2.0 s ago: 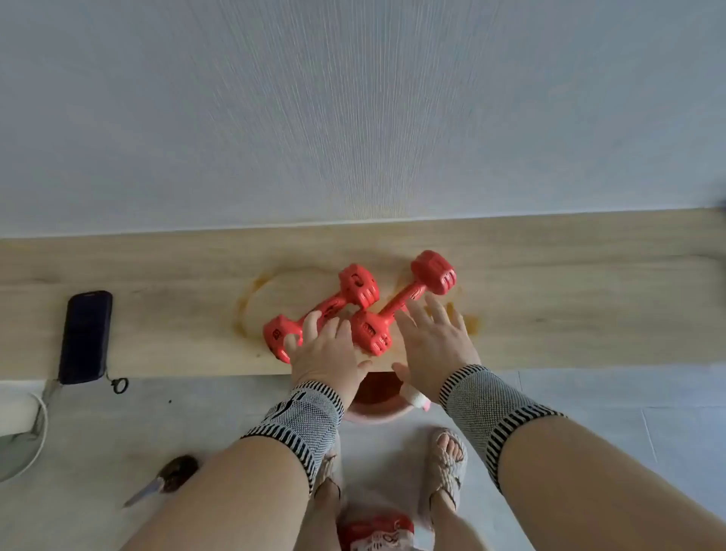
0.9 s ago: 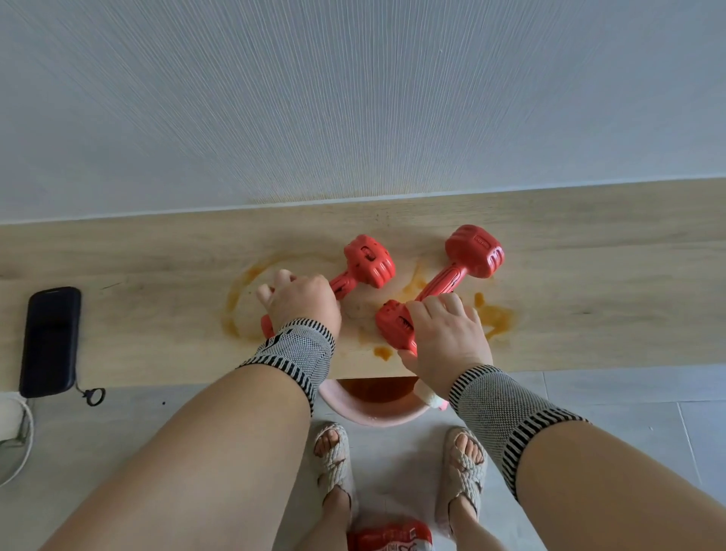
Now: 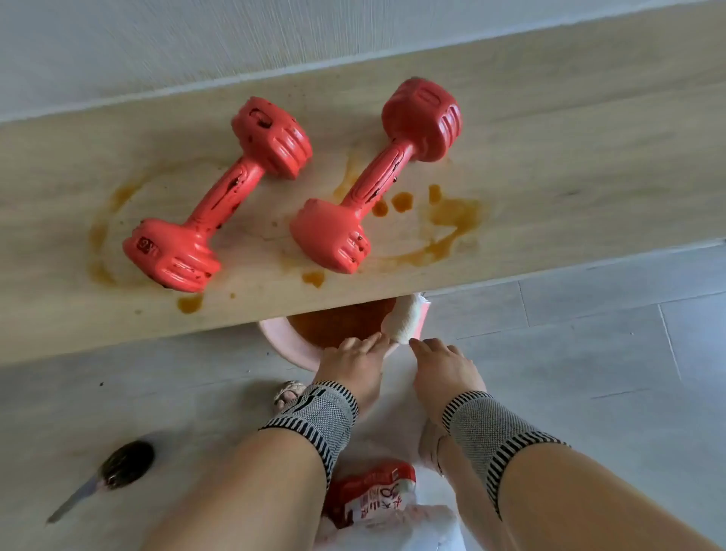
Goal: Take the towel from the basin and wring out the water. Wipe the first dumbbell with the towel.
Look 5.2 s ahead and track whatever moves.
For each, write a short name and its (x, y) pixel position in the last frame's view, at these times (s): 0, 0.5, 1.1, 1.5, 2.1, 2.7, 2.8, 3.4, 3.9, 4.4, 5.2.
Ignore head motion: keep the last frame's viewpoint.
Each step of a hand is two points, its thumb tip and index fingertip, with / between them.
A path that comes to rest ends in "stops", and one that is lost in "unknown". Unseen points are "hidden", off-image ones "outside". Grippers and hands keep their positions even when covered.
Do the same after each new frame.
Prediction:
red dumbbell: (378, 178) (378, 178) (378, 178) (378, 178) (378, 178) (378, 178) (378, 178) (375, 189) (390, 191) (391, 189) (393, 196)
pink and white towel: (405, 318) (402, 314) (369, 376) (364, 417) (339, 415) (429, 308) (456, 270) (442, 179) (401, 207) (366, 221) (410, 203)
left hand: (375, 366)/(387, 327) (382, 331)/(391, 310) (360, 330)/(360, 336) (345, 356)/(328, 367) (331, 356)/(338, 353) (306, 291)/(243, 239) (336, 285)/(252, 215) (354, 271)/(299, 207) (341, 267)/(295, 195) (344, 271)/(287, 187) (347, 286)/(301, 198)
right hand: (426, 366)/(411, 335) (405, 335)/(408, 313) (359, 336)/(371, 327) (385, 338)/(386, 330) (341, 375)/(314, 339) (436, 264)/(429, 267) (459, 239)/(455, 223) (440, 177)/(428, 151) (398, 228)/(369, 180) (389, 238)/(349, 187) (434, 220)/(420, 156)

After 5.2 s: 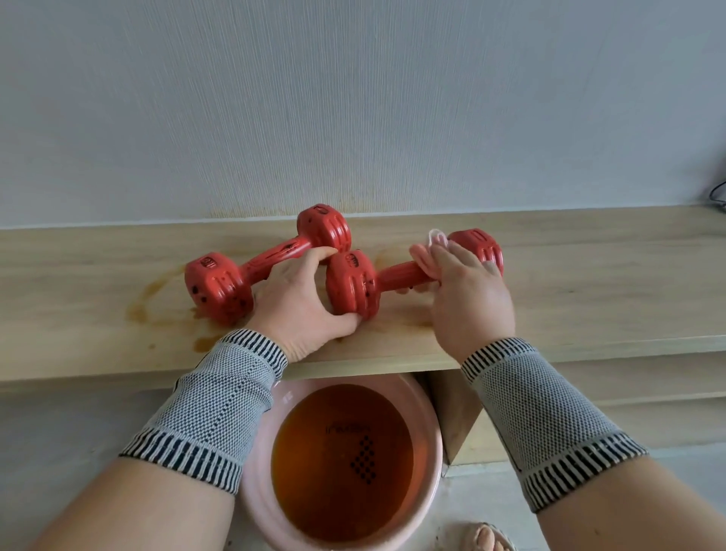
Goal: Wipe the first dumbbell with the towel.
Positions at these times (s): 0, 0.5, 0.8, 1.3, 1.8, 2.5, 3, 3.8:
pink and white towel: (429, 256) (420, 253) (413, 251) (419, 249) (386, 255) (385, 257) (420, 248) (431, 250)
left hand: (370, 321)/(339, 252) (363, 287)/(355, 285) (363, 279)/(339, 246) (372, 307)/(340, 240) (373, 306)/(337, 237) (379, 300)/(346, 252) (381, 305)/(336, 239) (377, 303)/(340, 247)
right hand: (450, 278)/(434, 227) (441, 273)/(420, 228) (433, 272)/(411, 226) (435, 277)/(418, 225) (411, 287)/(377, 237) (410, 288)/(372, 243) (433, 279)/(416, 229) (438, 266)/(426, 240)

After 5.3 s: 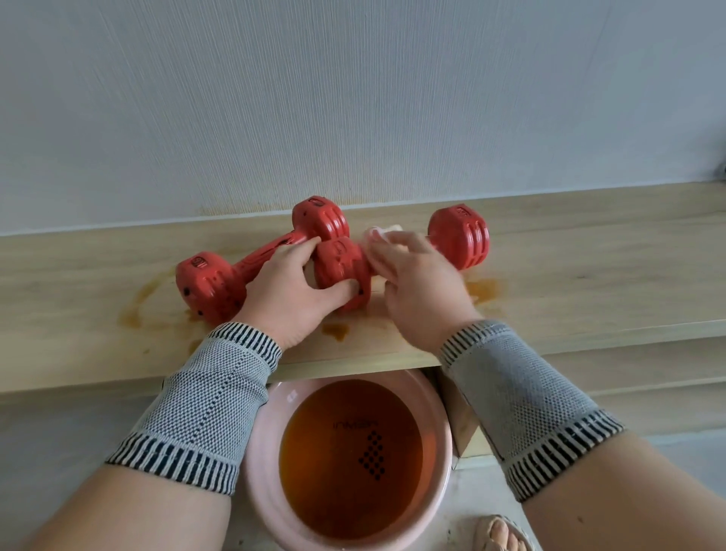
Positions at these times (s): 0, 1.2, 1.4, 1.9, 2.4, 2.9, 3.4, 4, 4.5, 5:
red dumbbell: (400, 255) (400, 252) (399, 248) (402, 253) (400, 248) (397, 245) (400, 263) (404, 270) (416, 277) (433, 282)
pink and white towel: (380, 243) (438, 268) (388, 294) (464, 241) (379, 252) (401, 285) (501, 234) (532, 247) (533, 243) (511, 229)
left hand: (366, 283)/(320, 234) (365, 303)/(329, 231) (371, 303)/(329, 230) (377, 294)/(334, 239) (369, 298)/(326, 230) (373, 296)/(329, 235) (352, 307)/(317, 233) (345, 313)/(321, 240) (348, 316)/(329, 246) (408, 224)/(381, 194)
right hand: (396, 275)/(369, 219) (438, 258)/(438, 258) (395, 274)/(378, 274) (488, 230)/(472, 207) (393, 275)/(362, 257) (402, 279)/(393, 272) (508, 227)/(520, 227) (541, 249)/(553, 249) (541, 238)/(544, 236) (513, 230)/(509, 215)

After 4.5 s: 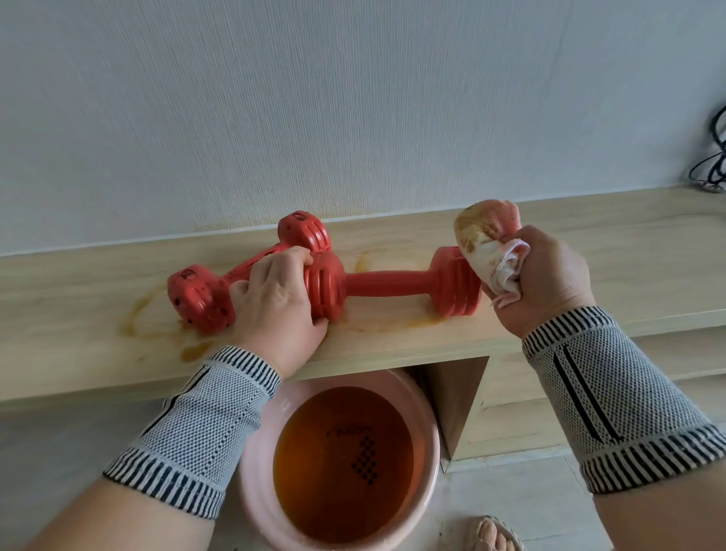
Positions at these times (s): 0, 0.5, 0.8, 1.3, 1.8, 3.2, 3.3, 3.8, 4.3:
red dumbbell: (389, 283) (400, 286) (400, 286) (393, 284) (346, 233) (259, 228) (256, 229) (252, 230) (244, 244)
pink and white towel: (491, 249) (464, 236) (468, 254) (555, 230) (515, 225) (283, 288) (292, 283) (373, 270) (339, 283)
left hand: (328, 321)/(308, 257) (372, 235)/(351, 209) (423, 237)/(427, 232) (400, 272)/(405, 286) (358, 223)/(359, 224) (272, 222)/(278, 222) (270, 222)/(277, 220) (287, 214)/(281, 223) (288, 222)/(270, 245)
right hand: (500, 244)/(499, 242) (468, 237)/(460, 225) (472, 243)/(464, 235) (567, 211)/(559, 206) (519, 215)/(515, 191) (292, 287)/(279, 308) (306, 278)/(288, 296) (369, 252)/(344, 251) (344, 271)/(315, 280)

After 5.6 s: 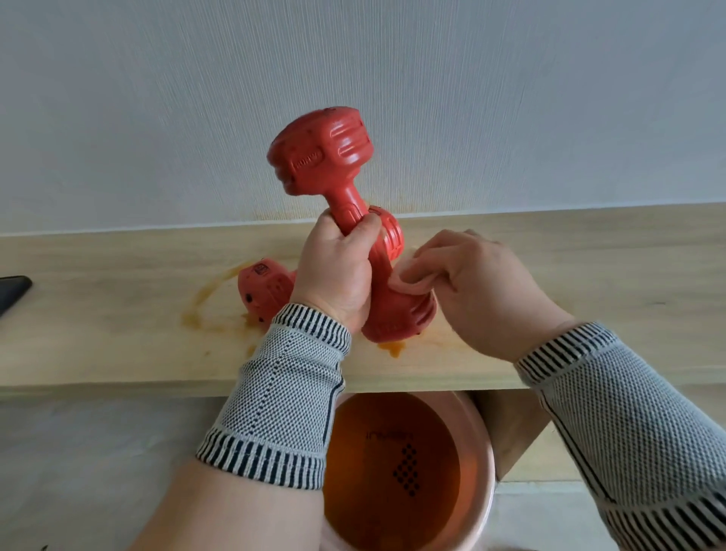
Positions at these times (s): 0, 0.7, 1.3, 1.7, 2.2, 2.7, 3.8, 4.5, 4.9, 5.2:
red dumbbell: (356, 225) (316, 210) (336, 209) (342, 212) (342, 220) (337, 198) (348, 216) (332, 202) (329, 204) (335, 208)
pink and white towel: (413, 281) (452, 310) (457, 246) (397, 266) (406, 267) (454, 309) (385, 294) (452, 297) (386, 257) (383, 269)
left hand: (381, 211)/(378, 209) (330, 187)/(325, 182) (357, 193)/(356, 202) (371, 199)/(366, 204) (364, 201)/(360, 209) (365, 193)/(351, 187) (382, 205)/(369, 210) (359, 197)/(350, 189) (363, 199)/(342, 188) (369, 201)/(349, 192)
right hand: (421, 269)/(391, 281) (436, 299)/(423, 305) (448, 215)/(428, 215) (420, 267)/(386, 275) (433, 275)/(393, 281) (437, 291)/(418, 288) (399, 290)/(377, 309) (436, 279)/(412, 266) (420, 254)/(379, 260) (399, 272)/(375, 285)

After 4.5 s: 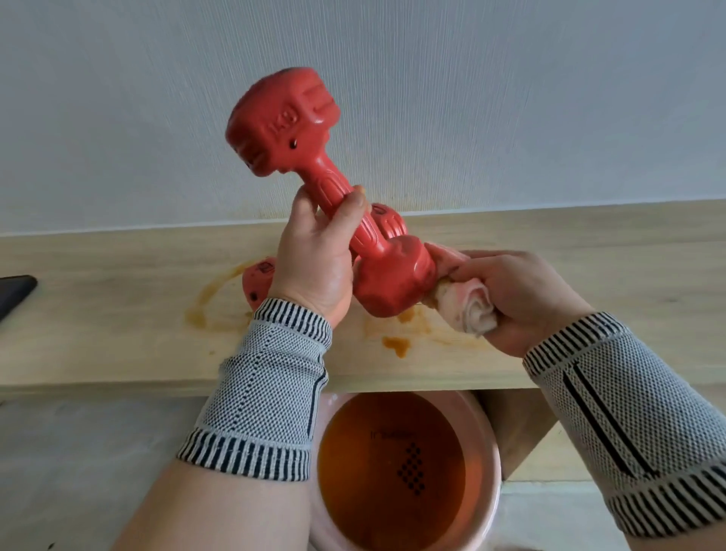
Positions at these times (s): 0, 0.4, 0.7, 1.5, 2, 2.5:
red dumbbell: (338, 199) (335, 201) (341, 205) (359, 231) (299, 229) (284, 226)
pink and white towel: (459, 295) (393, 254) (389, 267) (451, 278) (445, 254) (465, 246)
left hand: (365, 194)/(356, 186) (369, 196)/(348, 185) (375, 198)/(355, 189) (403, 204)/(388, 235) (306, 170)/(303, 202) (284, 168)/(286, 199)
right hand: (444, 277)/(419, 263) (428, 251)/(386, 258) (406, 270)/(381, 283) (458, 263)/(427, 278) (446, 232)/(419, 226) (471, 217)/(450, 205)

